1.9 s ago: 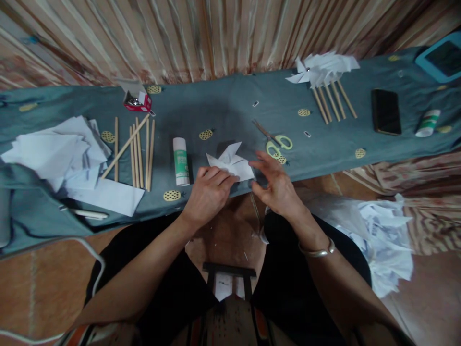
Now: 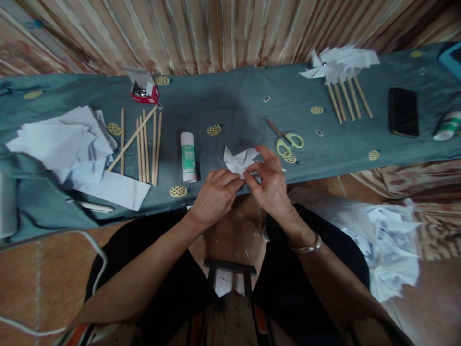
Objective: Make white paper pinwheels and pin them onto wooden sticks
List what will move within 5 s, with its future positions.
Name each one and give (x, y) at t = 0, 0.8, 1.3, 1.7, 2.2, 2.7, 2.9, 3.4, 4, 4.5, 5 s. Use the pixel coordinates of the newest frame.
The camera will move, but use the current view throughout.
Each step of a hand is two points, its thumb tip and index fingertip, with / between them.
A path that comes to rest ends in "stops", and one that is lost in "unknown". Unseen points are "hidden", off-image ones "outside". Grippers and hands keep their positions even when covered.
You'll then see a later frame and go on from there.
right hand: (246, 173)/(243, 175) (247, 173)/(240, 173) (247, 175)/(238, 171) (246, 176)/(238, 171) (249, 180)/(235, 170) (253, 177)/(240, 171) (248, 178)/(237, 171) (255, 179)/(241, 167) (253, 179)/(239, 168) (251, 181)/(237, 172) (248, 180)/(235, 171)

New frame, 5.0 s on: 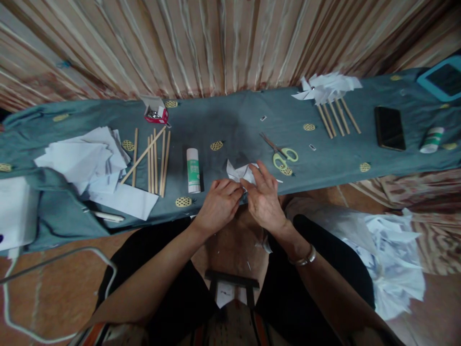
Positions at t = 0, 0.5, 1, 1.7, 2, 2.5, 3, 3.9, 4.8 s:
white paper pinwheel: (241, 177) (240, 180) (242, 177) (242, 182) (240, 182) (239, 175) (231, 167) (230, 162) (232, 152)
left hand: (240, 199)/(244, 194) (229, 191)/(234, 183) (229, 186)/(226, 179) (247, 190)/(243, 181) (246, 190)/(240, 183) (244, 182)/(236, 172) (233, 173)/(227, 162) (232, 164)/(225, 155) (232, 154)/(227, 148)
right hand: (248, 191)/(237, 183) (248, 194)/(238, 182) (249, 186)/(239, 179) (249, 199)/(238, 185) (248, 198)/(239, 183) (239, 183)/(245, 162) (231, 172)/(238, 157) (229, 166)/(235, 155) (237, 165)/(234, 163)

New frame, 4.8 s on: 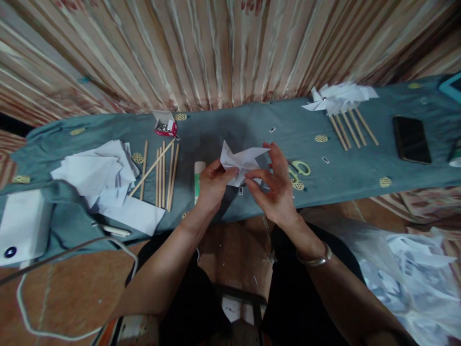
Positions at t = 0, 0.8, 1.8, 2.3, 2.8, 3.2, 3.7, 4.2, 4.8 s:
white paper pinwheel: (242, 167) (242, 171) (243, 173) (242, 172) (232, 165) (220, 160) (213, 166) (239, 190) (241, 193)
left hand: (242, 169)/(237, 163) (245, 174)/(240, 166) (246, 175)/(242, 166) (245, 175)/(239, 168) (235, 169)/(227, 162) (222, 161)/(217, 155) (215, 168)/(213, 160) (244, 192)/(241, 184) (242, 195)/(240, 187)
right hand: (247, 181)/(244, 179) (248, 177)/(249, 178) (248, 178)/(248, 179) (247, 178)/(248, 181) (271, 168)/(267, 172) (256, 163)/(254, 165) (204, 97)/(205, 100) (162, 124)/(163, 126) (165, 127)/(166, 128)

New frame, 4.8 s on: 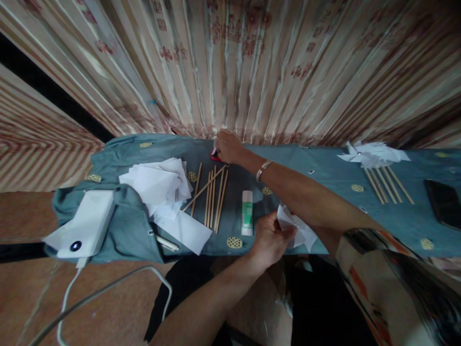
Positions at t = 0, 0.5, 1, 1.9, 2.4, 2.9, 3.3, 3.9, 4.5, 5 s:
white paper pinwheel: (297, 229) (296, 229) (296, 229) (283, 204) (284, 201) (288, 202) (287, 202) (289, 204) (299, 210) (304, 212)
small metal thumbtack: hidden hidden hidden hidden (301, 206) (299, 205) (296, 204) (304, 210) (315, 219) (306, 216)
left hand: (299, 231)/(294, 222) (300, 232)/(294, 224) (300, 232)/(295, 224) (289, 208)/(279, 200) (290, 205)/(280, 198) (293, 207)/(284, 200) (292, 206)/(283, 200) (294, 208)/(286, 199) (304, 215)/(294, 206) (313, 220)/(304, 213)
right hand: (220, 152)/(218, 152) (218, 151)/(217, 152) (218, 148)/(215, 149) (305, 209)/(299, 210) (308, 204)/(302, 207) (301, 207)/(295, 207) (296, 213)/(292, 215) (299, 214)/(294, 215) (319, 221)/(318, 220) (309, 218)/(308, 218)

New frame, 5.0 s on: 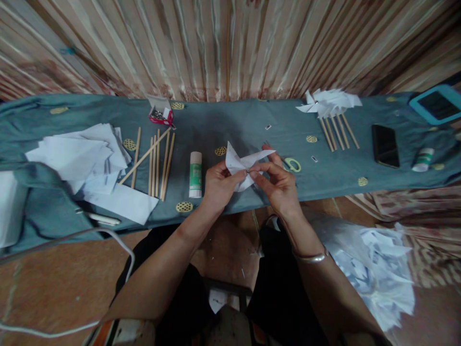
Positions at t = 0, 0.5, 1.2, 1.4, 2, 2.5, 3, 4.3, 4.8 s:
white paper pinwheel: (245, 167) (245, 168) (245, 168) (245, 168) (246, 169) (247, 170) (246, 173) (246, 180) (244, 181)
left hand: (250, 172)/(244, 168) (253, 172)/(245, 170) (250, 174)/(245, 172) (249, 175)/(246, 172) (248, 175)/(247, 172) (247, 176)/(249, 172) (249, 179)/(250, 172) (249, 184)/(250, 175) (245, 183)/(245, 177)

